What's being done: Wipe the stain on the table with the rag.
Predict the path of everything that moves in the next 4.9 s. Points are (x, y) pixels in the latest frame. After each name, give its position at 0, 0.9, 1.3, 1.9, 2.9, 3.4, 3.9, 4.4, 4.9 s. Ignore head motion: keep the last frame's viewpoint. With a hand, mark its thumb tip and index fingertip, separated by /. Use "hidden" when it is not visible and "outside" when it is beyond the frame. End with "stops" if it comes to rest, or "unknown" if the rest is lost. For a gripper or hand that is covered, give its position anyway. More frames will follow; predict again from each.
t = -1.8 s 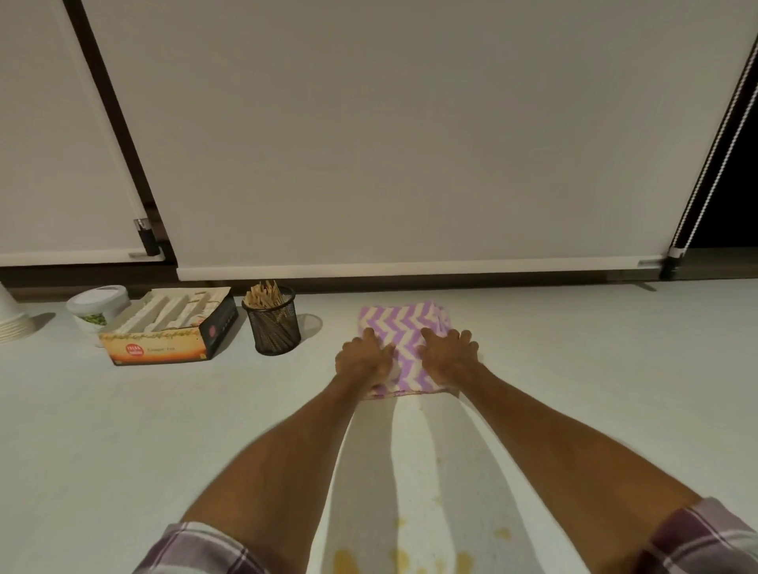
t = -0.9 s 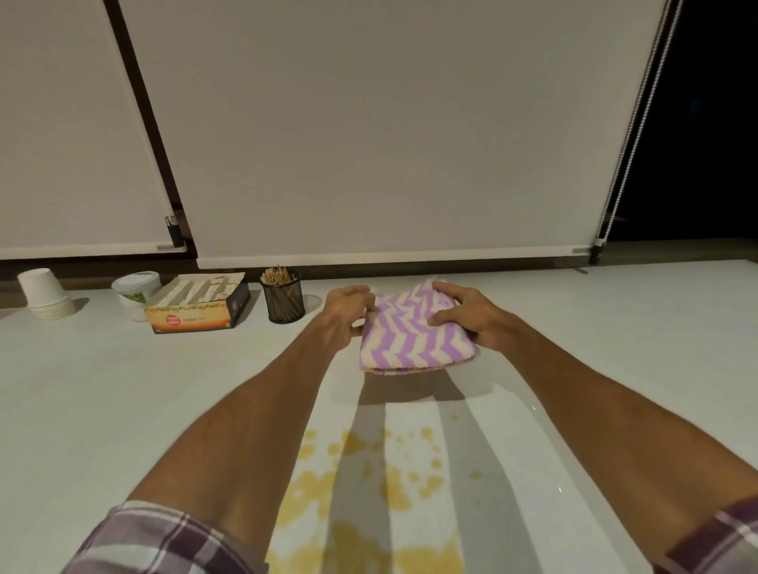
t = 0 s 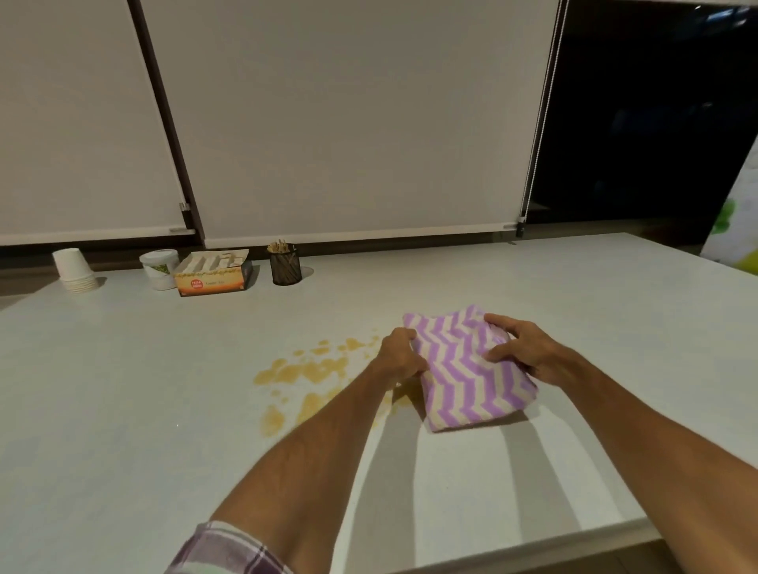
purple and white zigzag rag: (465, 367) (471, 375) (470, 365) (454, 337) (388, 320) (340, 324) (288, 355) (256, 411) (274, 459)
left hand: (426, 367)/(411, 338) (232, 393)/(222, 369) (229, 393)/(221, 373) (229, 392)/(219, 371) (228, 393)/(218, 371) (226, 392)/(216, 370) (217, 392)/(213, 371) (190, 409)/(195, 385) (204, 410)/(198, 387)
right hand: (488, 358)/(487, 325) (406, 349)/(418, 354) (422, 366)/(431, 346) (411, 338)/(421, 324) (350, 321)/(363, 308) (299, 329)/(311, 313) (243, 361)/(263, 338) (199, 418)/(230, 379) (207, 469)/(236, 416)

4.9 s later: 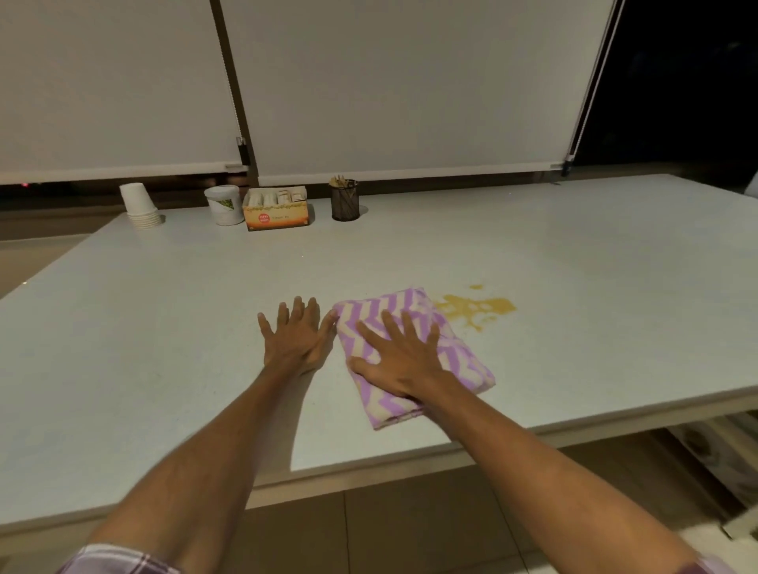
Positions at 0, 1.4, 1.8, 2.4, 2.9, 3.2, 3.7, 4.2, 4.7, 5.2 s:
purple and white zigzag rag: (405, 352) (535, 302) (524, 284) (480, 271) (435, 290) (446, 262) (389, 299) (381, 337) (556, 337) (523, 341)
left hand: (331, 315)/(312, 300) (336, 312)/(312, 303) (339, 310)/(313, 295) (339, 310)/(313, 292) (339, 309)/(313, 292) (337, 309)/(313, 291) (338, 307)/(312, 293) (330, 302)/(307, 293) (341, 308)/(313, 303) (349, 310)/(317, 300)
right hand: (351, 358)/(360, 320) (490, 299)/(498, 279) (487, 284)/(492, 268) (448, 270)/(451, 256) (412, 291)/(408, 272) (411, 263)/(416, 250) (355, 302)/(354, 280) (335, 342)/(340, 313) (505, 334)/(515, 308) (481, 342)/(484, 312)

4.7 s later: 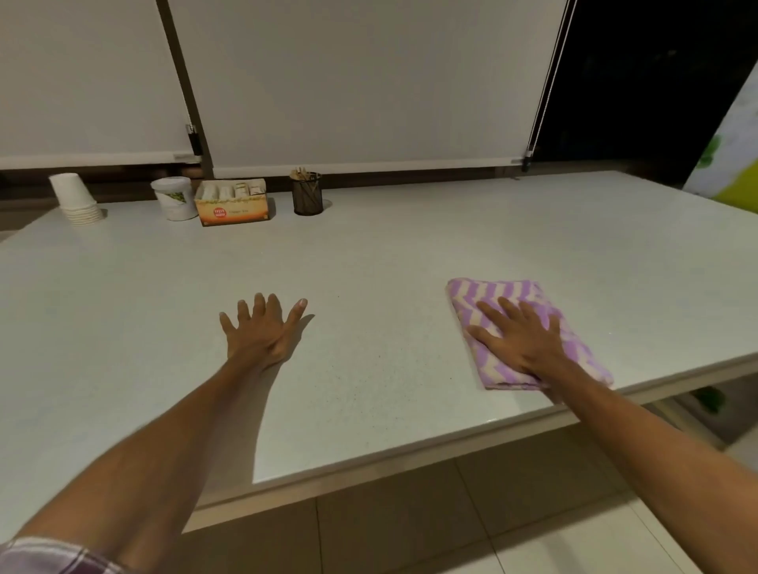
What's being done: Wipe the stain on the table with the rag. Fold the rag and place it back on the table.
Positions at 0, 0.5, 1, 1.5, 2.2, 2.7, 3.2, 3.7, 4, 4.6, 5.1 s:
purple and white zigzag rag: (518, 330) (486, 335) (493, 280) (437, 261) (424, 302) (422, 270) (419, 274) (421, 273) (417, 257) (400, 213) (386, 206)
left hand: (303, 307)/(273, 302) (310, 309)/(278, 299) (312, 310)/(277, 295) (309, 310)/(276, 292) (308, 311)/(277, 293) (314, 281)/(289, 279) (380, 260)/(361, 265) (381, 266)/(378, 266) (382, 235)/(379, 238) (368, 194)/(365, 194) (353, 195)/(353, 193)
right hand: (469, 329)/(478, 302) (446, 338)/(449, 307) (442, 281)/(454, 263) (397, 262)/(407, 248) (384, 304)/(390, 280) (383, 267)/(390, 253) (433, 249)/(441, 243) (431, 261)/(439, 257) (430, 237)/(433, 239) (409, 193)/(415, 189) (394, 190)/(399, 186)

